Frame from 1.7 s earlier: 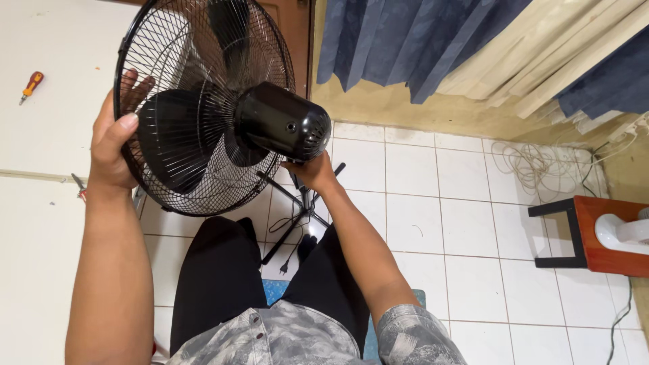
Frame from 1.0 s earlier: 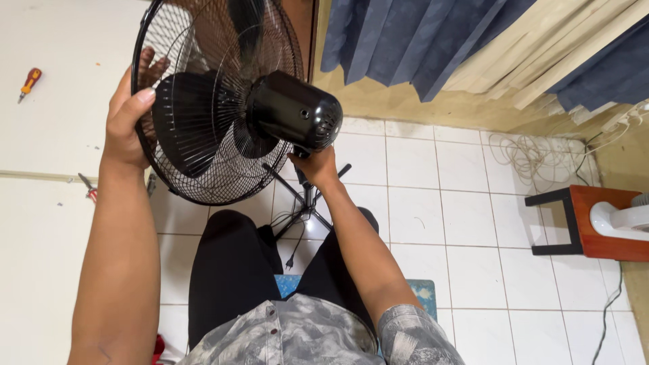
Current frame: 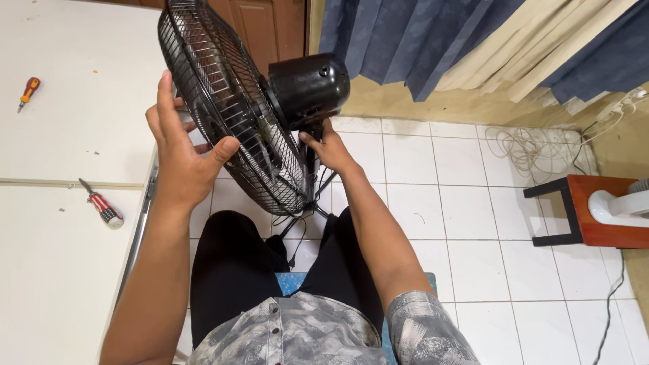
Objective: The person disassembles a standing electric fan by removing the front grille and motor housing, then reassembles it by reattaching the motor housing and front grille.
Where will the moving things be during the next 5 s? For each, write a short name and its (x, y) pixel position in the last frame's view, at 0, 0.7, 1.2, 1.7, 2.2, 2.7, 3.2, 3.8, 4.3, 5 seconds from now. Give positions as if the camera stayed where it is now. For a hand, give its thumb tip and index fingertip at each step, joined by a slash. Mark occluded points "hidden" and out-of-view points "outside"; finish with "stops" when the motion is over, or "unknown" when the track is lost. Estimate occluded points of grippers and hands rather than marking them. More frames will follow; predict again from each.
black standing fan: (243, 112) (260, 107) (274, 104) (313, 120) (324, 119) (324, 114) (321, 112) (320, 103) (309, 94) (273, 82)
black motor housing cover: (308, 88) (321, 78) (333, 79) (354, 77) hidden hidden hidden hidden hidden (426, 134)
left hand: (239, 141)/(163, 79) (247, 134)/(199, 72) (262, 127)/(210, 63) (261, 122)/(212, 13) (266, 141)/(201, 77) (257, 134)/(208, 68) (255, 131)/(202, 69) (258, 117)/(203, 56) (245, 103)/(191, 44) (201, 77)/(148, 21)
right hand: (300, 134)/(316, 113) (344, 134)/(348, 125) (289, 185)/(337, 131) (373, 184)/(403, 125) (412, 139)/(433, 89) (416, 120)/(435, 81) (412, 123)/(437, 94) (412, 111)/(433, 84) (397, 105)/(424, 72) (360, 96)/(385, 79)

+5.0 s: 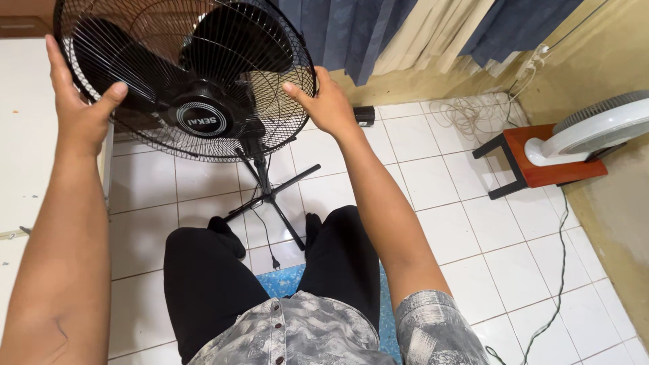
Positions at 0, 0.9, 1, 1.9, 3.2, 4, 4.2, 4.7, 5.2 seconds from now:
black standing fan: (198, 89) (206, 92) (210, 91) (208, 92) (178, 91) (150, 89) stops
left hand: (124, 97)/(53, 49) (143, 104)/(74, 67) (143, 108)/(72, 69) (181, 129)/(119, 100) (180, 147)/(108, 121) (269, 153)/(264, 132) (292, 146)/(290, 122) (303, 105)/(296, 82) (312, 55)/(300, 36)
right hand: (284, 87)/(308, 68) (283, 102)/(307, 75) (295, 96)/(316, 73) (278, 118)/(307, 88) (248, 146)/(259, 114) (311, 132)/(318, 117) (319, 124)/(326, 110) (340, 102)/(345, 91) (380, 56)/(384, 46)

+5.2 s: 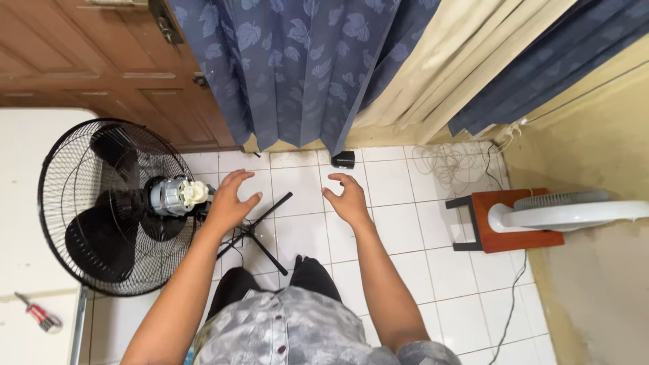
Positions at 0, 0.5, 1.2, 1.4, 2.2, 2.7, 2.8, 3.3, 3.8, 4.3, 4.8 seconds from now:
black motor housing cover: (344, 159) (344, 159) (344, 159) (344, 159) (344, 159) (344, 159) (325, 168) (329, 170) (286, 184) (273, 190) (268, 193)
left hand: (260, 195)/(252, 175) (262, 171)/(249, 151) (267, 143)/(251, 127) (289, 141)/(272, 127) (302, 178)/(290, 170) (297, 189)/(289, 182) (297, 191)/(290, 184) (295, 190)/(288, 183) (281, 187)/(259, 181) (272, 193)/(253, 192) (269, 198)/(249, 202)
right hand: (324, 189)/(330, 176) (319, 156)/(321, 141) (321, 127)/(321, 112) (340, 133)/(337, 119) (341, 170)/(340, 158) (328, 176)/(328, 165) (328, 175)/(332, 163) (330, 173)/(332, 165) (292, 181)/(286, 174) (291, 182)/(288, 176) (276, 181)/(272, 175)

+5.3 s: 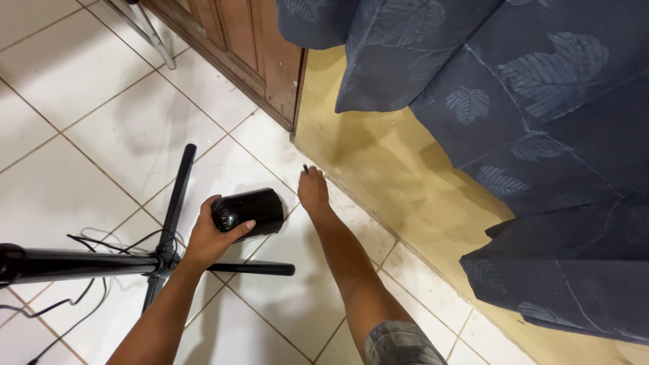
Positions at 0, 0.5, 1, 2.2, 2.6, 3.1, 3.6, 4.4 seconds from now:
black motor housing cover: (248, 214) (226, 241) hidden hidden hidden hidden hidden hidden
small black oscillation knob pin: (305, 168) (302, 213) hidden hidden hidden hidden hidden hidden
left hand: (251, 225)/(219, 198) (248, 225)/(215, 191) (54, 249)/outside unknown
right hand: (302, 182)/(303, 177) (307, 202)/(308, 191) (138, 207)/(130, 165) unknown

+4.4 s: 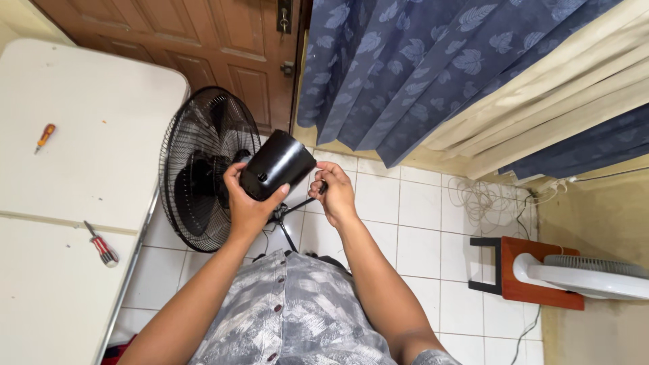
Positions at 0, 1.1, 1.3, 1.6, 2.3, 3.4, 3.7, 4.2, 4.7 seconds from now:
black motor housing cover: (277, 166) (298, 190) (301, 188) (306, 178) (253, 178) (258, 173) stops
left hand: (285, 187)/(245, 163) (291, 186)/(271, 183) (292, 185)/(274, 181) (196, 177)/(174, 164) (199, 171)/(153, 131) (198, 181)/(157, 131) (196, 181)/(155, 131) (192, 181)/(149, 131) (190, 178)/(153, 127)
right hand: (324, 170)/(318, 165) (311, 229)/(326, 174) (306, 223)/(327, 172) (317, 206)/(324, 159) (273, 207)/(273, 156) (268, 200)/(279, 155) (272, 199)/(278, 152) (272, 195)/(274, 147) (272, 200)/(278, 154)

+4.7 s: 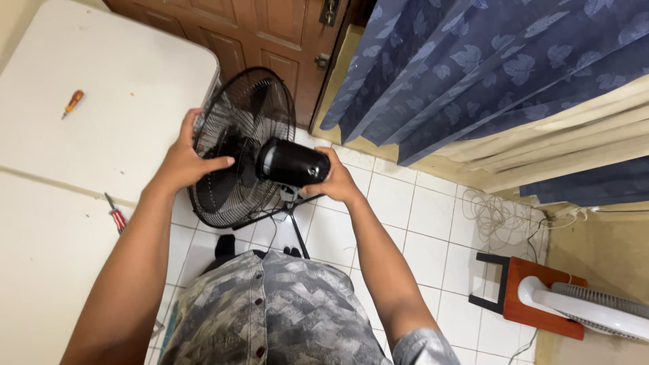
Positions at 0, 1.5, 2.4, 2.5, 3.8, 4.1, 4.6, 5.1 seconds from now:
left hand: (230, 162)/(200, 106) (235, 168)/(195, 119) (234, 166)/(207, 109) (231, 165)/(209, 110) (235, 169)/(212, 112) stops
right hand: (303, 194)/(314, 149) (297, 195)/(314, 149) (299, 198)/(323, 157) (298, 197)/(323, 156) (290, 193)/(316, 150) (299, 191)/(314, 148) (293, 191)/(309, 146) (293, 187)/(303, 140)

